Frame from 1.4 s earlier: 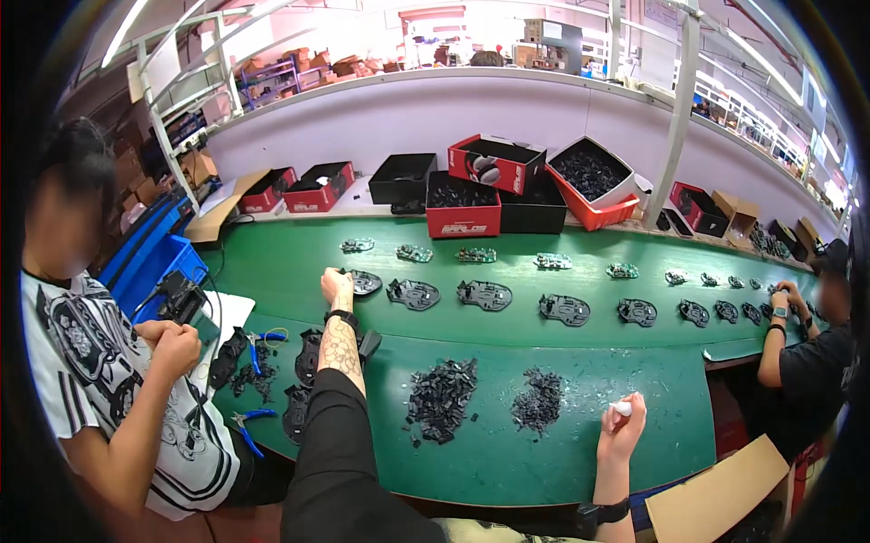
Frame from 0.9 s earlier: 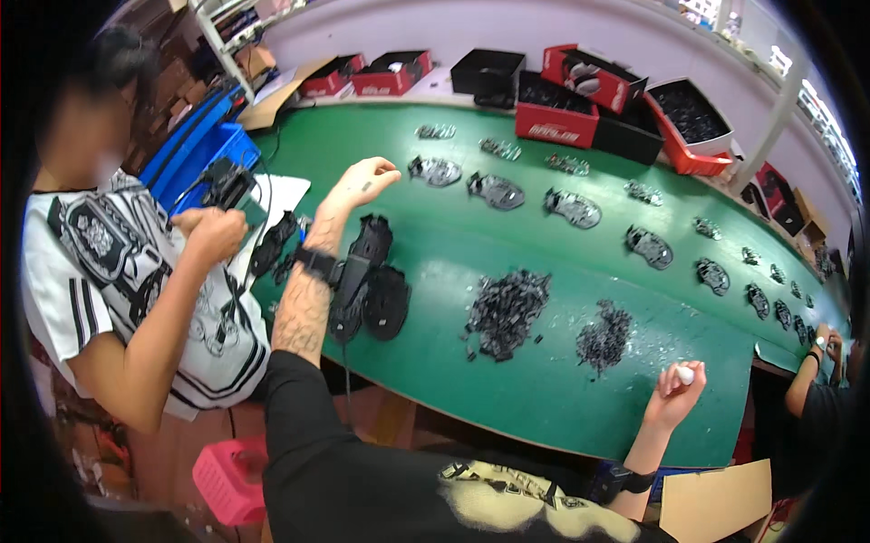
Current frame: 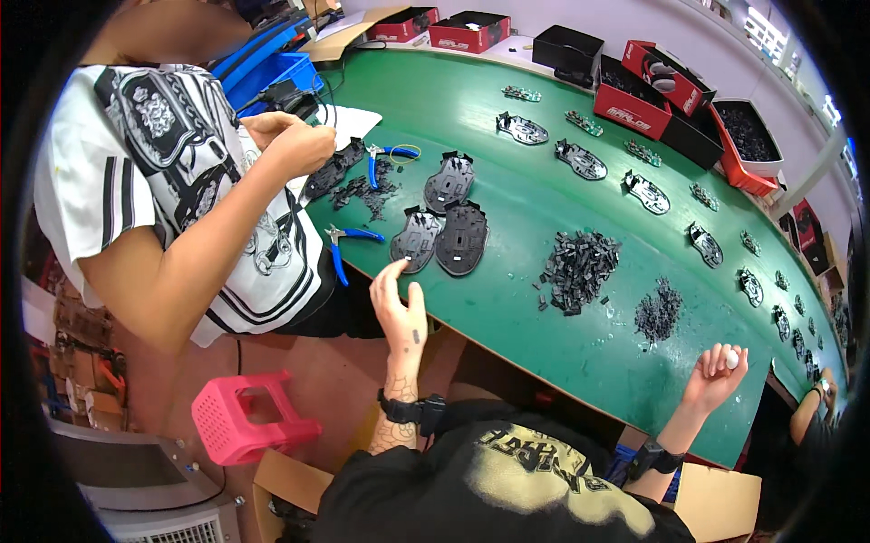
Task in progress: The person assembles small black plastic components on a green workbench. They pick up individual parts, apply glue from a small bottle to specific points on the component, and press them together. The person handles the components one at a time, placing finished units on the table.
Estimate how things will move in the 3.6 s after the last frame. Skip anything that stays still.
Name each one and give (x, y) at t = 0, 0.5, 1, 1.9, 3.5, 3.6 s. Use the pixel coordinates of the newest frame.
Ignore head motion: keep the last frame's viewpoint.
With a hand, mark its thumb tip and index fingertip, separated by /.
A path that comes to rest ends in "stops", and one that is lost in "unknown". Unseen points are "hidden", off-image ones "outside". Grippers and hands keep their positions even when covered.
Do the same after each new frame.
small glue bottle with white nozzle: (731, 358) (732, 350) (744, 357) (658, 297) (572, 209) (572, 209)
left hand: (414, 285)/(404, 264) (475, 320)/(479, 310) (464, 325)/(466, 316) (493, 331)/(496, 327) (577, 295)/(567, 240) (577, 297)/(570, 240)
right hand: (747, 350)/(735, 354) (746, 335)/(736, 340) (755, 353)/(745, 352) (655, 313)/(662, 297) (588, 287)/(594, 247) (591, 286)/(598, 247)

